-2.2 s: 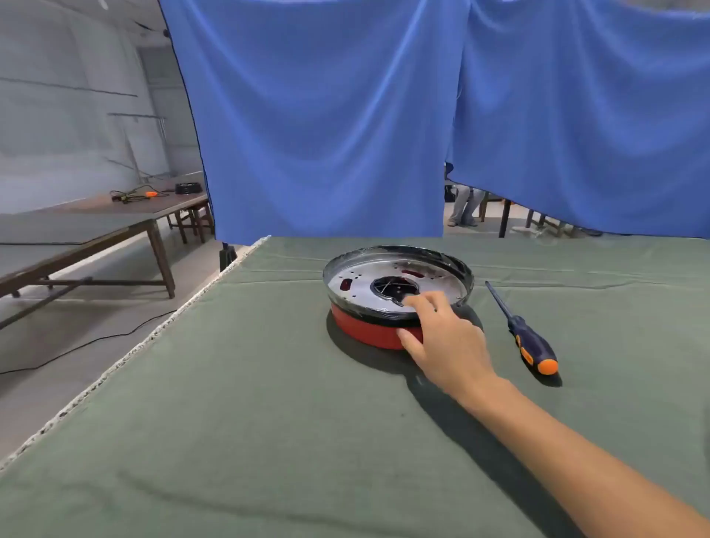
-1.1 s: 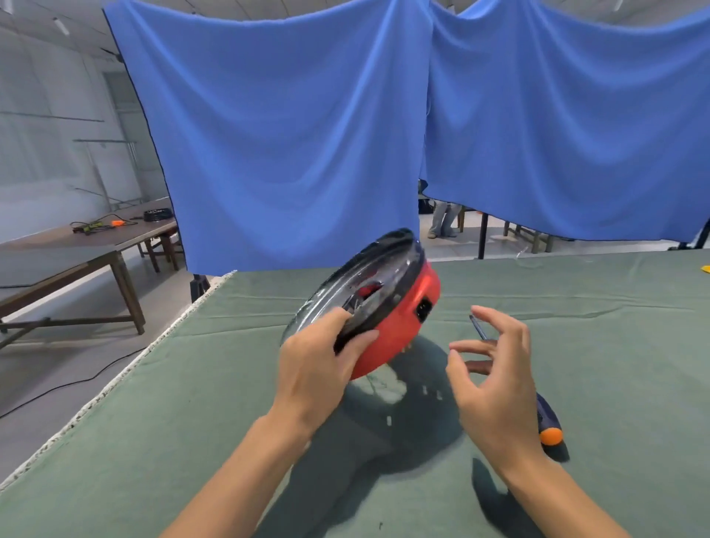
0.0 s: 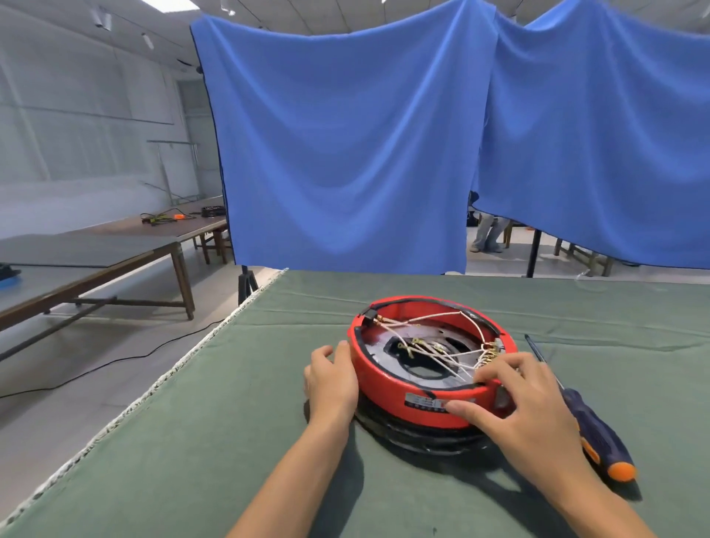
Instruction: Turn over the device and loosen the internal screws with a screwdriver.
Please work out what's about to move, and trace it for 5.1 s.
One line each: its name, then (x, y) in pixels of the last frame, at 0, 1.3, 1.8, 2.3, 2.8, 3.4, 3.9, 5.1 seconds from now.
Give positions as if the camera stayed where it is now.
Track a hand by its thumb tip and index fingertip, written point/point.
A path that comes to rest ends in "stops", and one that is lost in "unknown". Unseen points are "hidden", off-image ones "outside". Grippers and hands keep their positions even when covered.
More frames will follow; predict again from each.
round red and black cooker base: (430, 372) (430, 384) (430, 421) (434, 436) (392, 384) stops
navy and orange screwdriver: (571, 399) (537, 365) (544, 355) (528, 354) (465, 328) (501, 336) (496, 316) (524, 365)
left hand: (339, 343)/(340, 352) (367, 360)/(346, 338) (344, 358)/(379, 338) (467, 380)/(458, 361) (422, 330)/(419, 337) (413, 327)/(416, 327) (414, 327)/(418, 326) (402, 328)/(404, 338)
right hand: (449, 406)/(472, 390) (528, 369)/(534, 375) (513, 367)/(535, 368) (503, 367)/(521, 367) (454, 339)/(461, 341) (503, 335)/(504, 334) (491, 330)/(488, 305) (507, 366)/(525, 378)

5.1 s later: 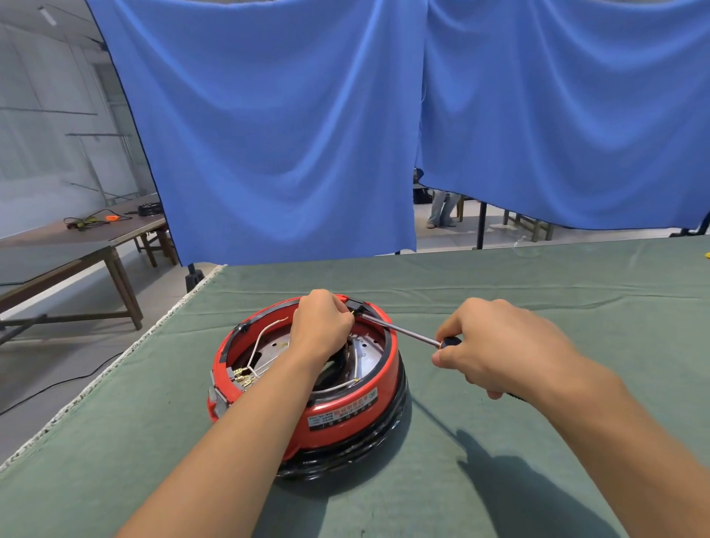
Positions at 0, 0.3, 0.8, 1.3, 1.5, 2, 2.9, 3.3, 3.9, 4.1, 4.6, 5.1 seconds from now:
navy and orange screwdriver: (446, 346) (443, 348) (442, 349) (459, 339) (460, 336) (456, 343) (451, 342) (442, 343) (425, 341) (409, 334) (408, 327) (420, 309)
short white wire with brass terminal: hidden hidden hidden hidden hidden hidden hidden hidden (351, 344) (358, 327) (369, 333) (387, 297)
left hand: (336, 318)/(340, 328) (338, 317)/(342, 329) (340, 316)/(344, 328) (337, 318)/(341, 330) (336, 319)/(341, 333) (337, 319)/(342, 332) (340, 318)/(345, 327) (349, 310)/(355, 312) (348, 315)/(353, 318) (345, 298)/(351, 303) (368, 311)/(376, 323) (334, 308)/(340, 323)
right hand: (433, 348)/(451, 358) (429, 350)/(441, 359) (430, 348)/(446, 359) (444, 345)/(445, 330) (443, 340)/(442, 331) (443, 344)/(455, 347) (442, 341)/(444, 344) (423, 338)/(437, 349) (395, 340)/(419, 352) (380, 333)/(401, 342) (371, 330)/(380, 342) (383, 314)/(397, 325)

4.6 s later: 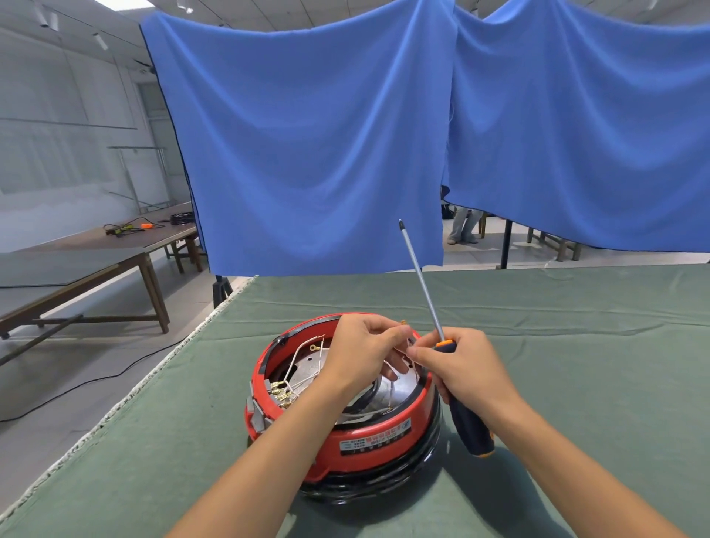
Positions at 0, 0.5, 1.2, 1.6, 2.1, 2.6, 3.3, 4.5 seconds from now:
round red and black cooker base: (343, 406) (343, 406) (343, 406) (343, 406) (351, 418) (344, 402) (335, 393) (335, 393)
navy and orange screwdriver: (446, 346) (457, 329) (443, 322) (439, 341) (454, 364) (437, 347) (459, 359) (471, 369)
short white wire with brass terminal: (407, 351) (424, 316) hidden hidden hidden hidden hidden hidden
left hand: (407, 328)/(416, 341) (372, 323)/(377, 339) (355, 340)/(366, 339) (357, 324)/(374, 315) (363, 331)/(373, 329) (384, 334)/(384, 344) (373, 329)/(374, 346) (366, 322)/(371, 332)
right hand: (409, 347)/(418, 359) (419, 332)/(433, 344) (415, 310)/(423, 328) (409, 348)/(413, 355) (426, 362)/(443, 382) (409, 342)/(428, 365) (448, 349)/(462, 372) (448, 370)/(471, 383)

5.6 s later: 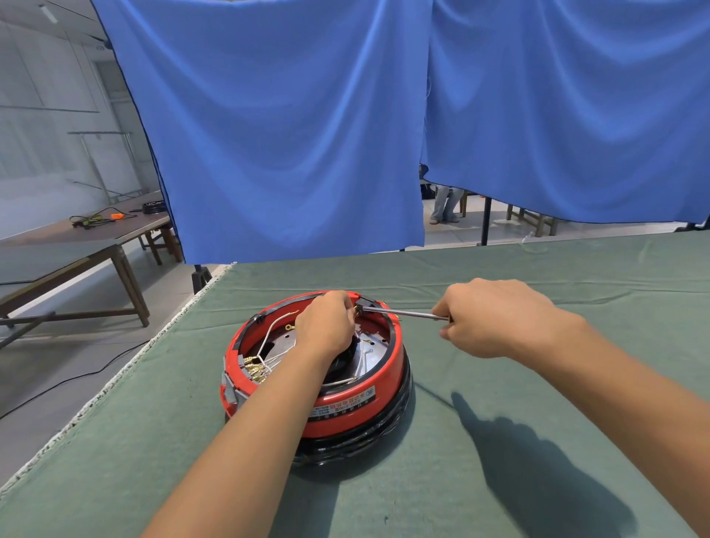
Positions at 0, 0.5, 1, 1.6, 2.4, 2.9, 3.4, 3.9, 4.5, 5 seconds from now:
navy and orange screwdriver: (451, 319) (411, 341) (440, 323) (386, 332) (411, 336) (442, 321) (433, 343) (430, 323) (421, 323) (474, 313)
short white wire with brass terminal: hidden hidden hidden hidden hidden hidden hidden hidden (391, 313) (412, 290)
left hand: (345, 302)/(350, 310) (345, 302)/(349, 312) (338, 300)/(341, 307) (338, 300)/(341, 305) (338, 300)/(340, 306) (338, 303)/(340, 308) (339, 281)/(339, 289) (385, 309)/(384, 316) (385, 313)/(384, 326) (351, 301)/(355, 297)
right hand: (447, 321)/(447, 324) (421, 357)/(410, 353) (440, 324)/(439, 323) (398, 350)/(382, 341) (422, 348)/(414, 355) (434, 324)/(432, 324) (404, 343)/(433, 359) (401, 324)/(398, 331) (389, 310)/(392, 329) (441, 302)/(438, 310)

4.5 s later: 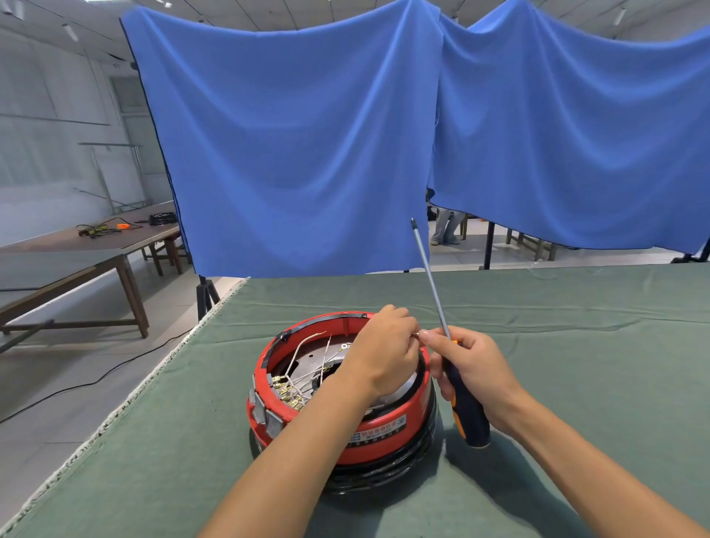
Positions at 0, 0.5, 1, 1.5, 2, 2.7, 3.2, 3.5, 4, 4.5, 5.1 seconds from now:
navy and orange screwdriver: (450, 344) (499, 337) (467, 337) (436, 335) (456, 349) (474, 377) (455, 380) (449, 378) (450, 381) (473, 368) (453, 379)
short white wire with brass terminal: (419, 334) (437, 312) (426, 328) (407, 324) stops
left hand: (412, 333)/(411, 346) (380, 321)/(384, 316) (363, 339)/(372, 338) (373, 332)/(376, 345) (377, 331)/(375, 345) (370, 336)/(377, 349) (371, 332)/(373, 348) (371, 333)/(372, 347) (370, 333)/(372, 345) (368, 333)/(372, 347) (369, 337)/(370, 352)
right hand: (418, 331)/(422, 349) (465, 325)/(463, 332) (442, 332)/(444, 338) (413, 332)/(425, 344) (444, 336)/(453, 361) (467, 365)/(489, 383) (460, 391)/(447, 385) (456, 397)/(442, 385) (454, 389)/(447, 386) (460, 361)/(472, 374) (458, 390)/(446, 382)

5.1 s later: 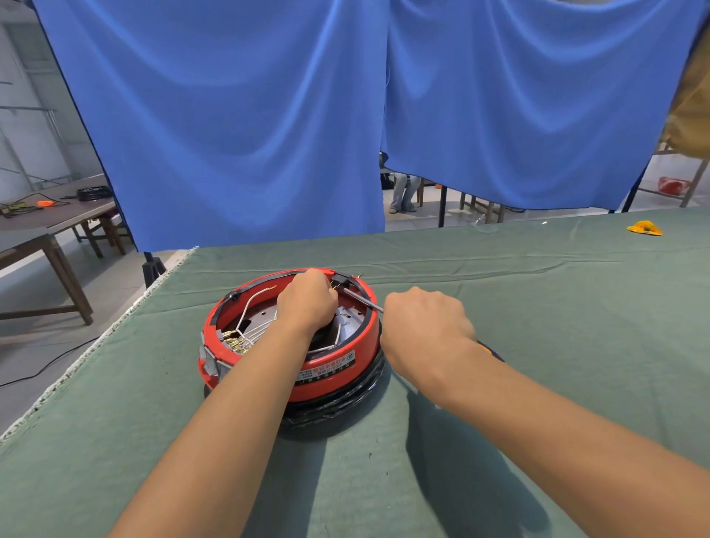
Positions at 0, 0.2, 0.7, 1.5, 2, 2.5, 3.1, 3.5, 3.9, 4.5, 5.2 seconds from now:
navy and orange screwdriver: (397, 316) (394, 315) (395, 318) (398, 319) (398, 314) (405, 309) (390, 314) (386, 318) (369, 319) (359, 319) (393, 310)
right hand: (401, 325)/(391, 320) (399, 324)/(388, 319) (399, 326)/(391, 322) (400, 321)/(389, 321) (400, 312)/(397, 319) (396, 304)/(398, 314) (396, 320)/(388, 320) (393, 326)/(383, 323) (376, 335)/(370, 322) (362, 329)/(359, 321) (394, 309)/(391, 311)

